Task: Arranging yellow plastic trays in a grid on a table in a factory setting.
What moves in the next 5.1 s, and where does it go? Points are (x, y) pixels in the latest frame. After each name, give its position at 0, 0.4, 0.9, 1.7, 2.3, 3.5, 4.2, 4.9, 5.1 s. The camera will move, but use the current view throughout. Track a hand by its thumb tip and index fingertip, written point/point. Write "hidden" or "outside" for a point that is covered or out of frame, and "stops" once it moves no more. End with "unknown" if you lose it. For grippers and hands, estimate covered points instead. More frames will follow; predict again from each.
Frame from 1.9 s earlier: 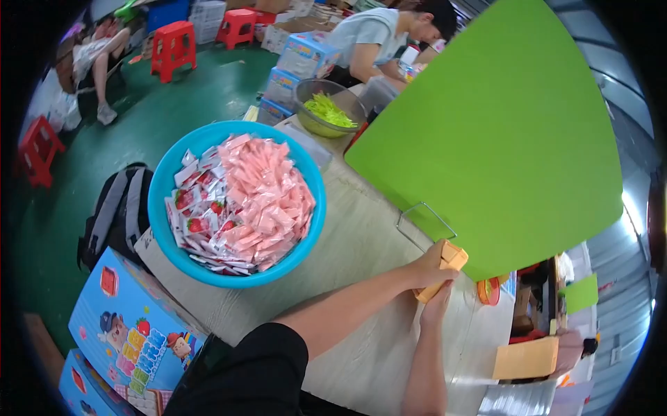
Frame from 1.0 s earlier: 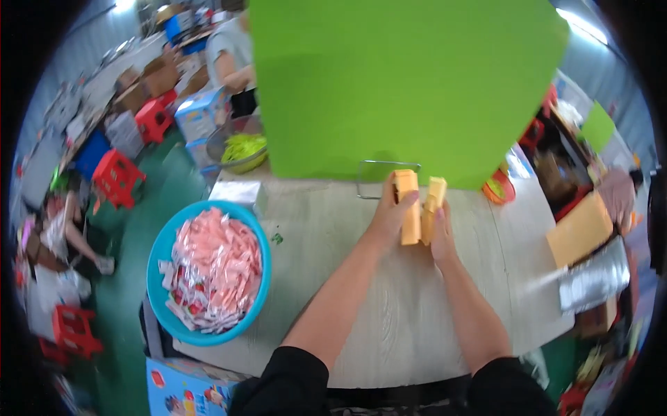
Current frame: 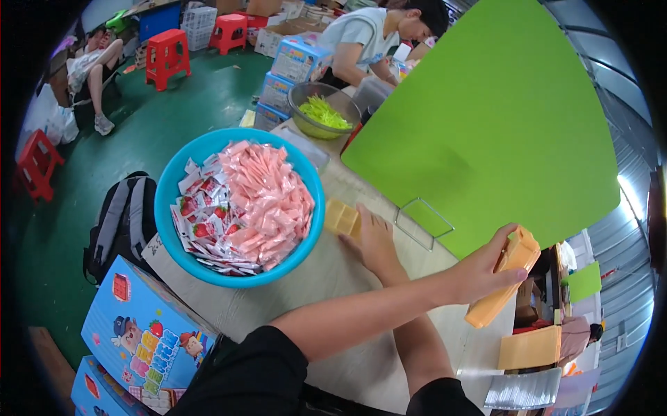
stack of yellow plastic trays: (504, 276) (514, 278) (523, 289) (494, 304) (514, 308) (525, 300) (492, 316) (485, 291) (481, 253)
yellow plastic tray: hidden hidden hidden hidden (422, 273) (393, 254) stops
yellow plastic tray: hidden hidden hidden hidden hidden hidden hidden (490, 320) (471, 303)
left hand: (525, 277)/(519, 227) (529, 290)/(523, 226) (531, 316)/(536, 245) (507, 312)/(511, 254) (515, 330)/(527, 258) (528, 330)/(541, 255) (503, 330)/(509, 274) (503, 296)/(501, 252) (506, 245)/(495, 212)
right hand: (342, 236)/(361, 203) (392, 251)/(411, 224) (518, 324)/(518, 290) (494, 330)/(502, 298) (434, 301)/(447, 285) (428, 284)/(438, 263) (479, 343)/(491, 316) (484, 338)/(494, 317) (460, 324)/(475, 306)

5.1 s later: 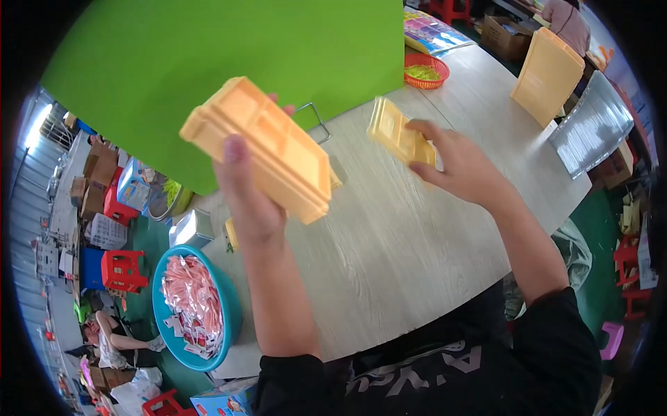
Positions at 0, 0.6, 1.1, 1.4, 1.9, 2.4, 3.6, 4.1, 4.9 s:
stack of yellow plastic trays: (263, 148) (261, 149) (388, 109) (423, 102) (433, 127) (284, 152) (383, 126) (410, 118) (308, 151)
yellow plastic tray: (401, 136) (378, 151) (369, 149) stops
yellow plastic tray: hidden hidden hidden hidden hidden hidden hidden (468, 86) (479, 113)
left hand: (229, 132)/(236, 97) (210, 142)/(248, 97) (401, 144)/(296, 71) (440, 139)/(354, 65) (430, 151)/(358, 84) (236, 129)/(271, 102) (387, 128)/(320, 75) (397, 139)/(335, 77) (287, 138)/(282, 97)
right hand: (416, 168)/(412, 131) (387, 160)/(369, 137) (445, 151)/(432, 89) (477, 135)/(453, 83) (479, 167)/(457, 131) (446, 142)/(433, 114) (412, 207)/(387, 116) (466, 164)/(458, 74) (495, 126)/(481, 96)

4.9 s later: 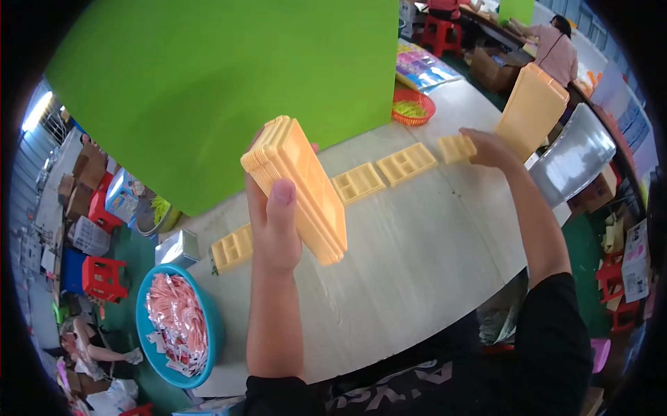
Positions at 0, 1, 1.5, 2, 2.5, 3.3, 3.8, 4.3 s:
stack of yellow plastic trays: (298, 187) (319, 295) (294, 339) (308, 350) (303, 342) (313, 331) stops
yellow plastic tray: hidden hidden (297, 310) (254, 276) (251, 281) stops
yellow plastic tray: hidden hidden hidden hidden hidden (309, 311) (306, 254) (307, 256)
left hand: (283, 176)/(277, 133) (306, 317)/(274, 252) (277, 348)/(259, 313) (289, 362)/(279, 322) (287, 346)/(273, 318) (282, 339)/(291, 303) (277, 346)/(286, 313) (278, 346)/(287, 313)
right hand: (474, 160)/(462, 131) (354, 334)/(335, 266) (331, 339)/(309, 301) (280, 282)/(262, 261) (298, 313)/(277, 285) (344, 326)/(328, 292) (328, 260)/(313, 232) (329, 260)/(313, 234)

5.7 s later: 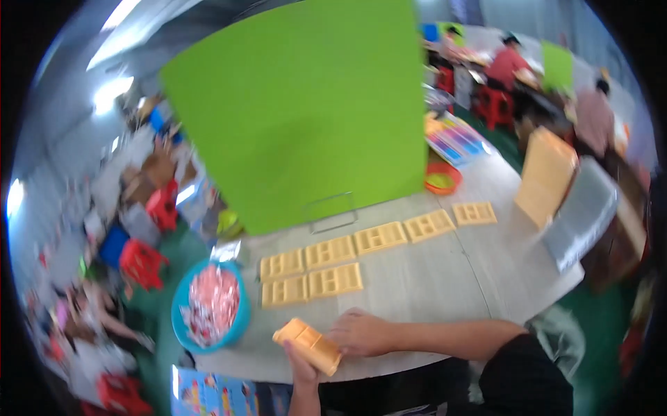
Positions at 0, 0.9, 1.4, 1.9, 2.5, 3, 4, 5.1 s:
stack of yellow plastic trays: (308, 346) (268, 344) (309, 338) (336, 335) (328, 339) (327, 343) (337, 340) (360, 340)
yellow plastic tray: hidden hidden hidden hidden (360, 307) (400, 260) (387, 266) (387, 266)
left hand: (281, 342)/(296, 325) (259, 308)/(281, 303) (282, 321)/(305, 309) (317, 321)/(323, 306) (311, 325)/(308, 308) (305, 331)/(304, 313) (320, 335)/(308, 317) (357, 334)/(329, 311)
right hand: (340, 354)/(328, 341) (287, 368)/(288, 363) (336, 364)/(332, 361) (358, 349)/(347, 327) (363, 332)/(363, 296) (415, 270)/(400, 248) (348, 353)/(344, 327) (383, 346)/(372, 335)

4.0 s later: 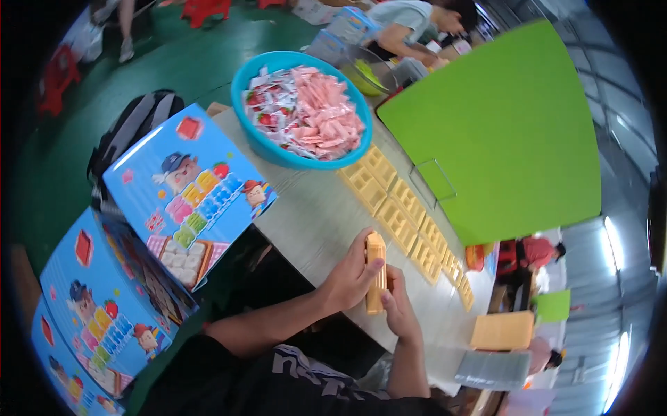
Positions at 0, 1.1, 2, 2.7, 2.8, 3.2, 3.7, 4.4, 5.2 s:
stack of yellow plastic trays: (375, 272) (394, 292) (394, 293) (391, 294) (390, 293) (390, 290) (382, 288) (362, 286) (404, 310)
yellow plastic tray: hidden hidden hidden hidden hidden hidden (416, 297) (439, 281) (445, 284)
left hand: (378, 258)/(367, 229) (399, 287)/(393, 247) (401, 290)/(393, 248) (394, 300)/(398, 253) (394, 299)/(399, 253) (395, 294)/(402, 253) (390, 281)/(392, 252) (370, 273)/(368, 249) (409, 311)/(415, 271)
right hand: (380, 293)/(382, 266) (409, 314)/(396, 295) (410, 314)/(398, 296) (399, 313)/(402, 297) (397, 313)/(401, 297) (401, 309)/(400, 293) (419, 313)/(421, 299) (439, 297)/(447, 278) (410, 331)/(425, 309)

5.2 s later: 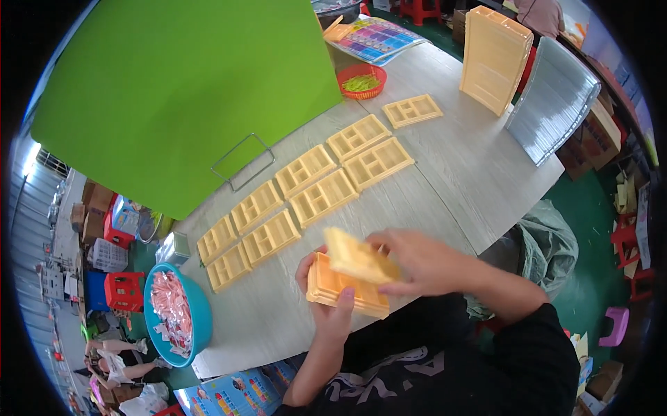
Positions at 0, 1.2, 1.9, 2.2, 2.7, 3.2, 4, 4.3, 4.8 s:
stack of yellow plastic trays: (347, 288) (321, 299) (317, 297) (308, 309) (275, 357) (270, 373) (282, 353) (281, 354) (269, 357)
yellow plastic tray: (362, 258) (426, 139) stops
yellow plastic tray: hidden hidden hidden hidden (253, 295) (240, 300) stops
yellow plastic tray: hidden hidden hidden hidden hidden hidden hidden (292, 344) (306, 265)
left hand: (348, 286)/(307, 253) (302, 289)/(294, 267) (306, 296)/(284, 279) (298, 304)/(284, 284) (243, 371)/(242, 335) (238, 387)/(236, 353) (266, 363)/(250, 332) (263, 366)/(252, 334) (248, 366)/(247, 329)
right hand: (382, 286)/(375, 239) (378, 266)/(361, 245) (328, 309)/(329, 280) (310, 321)/(316, 289) (279, 301)/(261, 273) (260, 308)/(244, 288) (309, 365)/(284, 337) (308, 362)/(283, 331) (328, 277)/(305, 244)

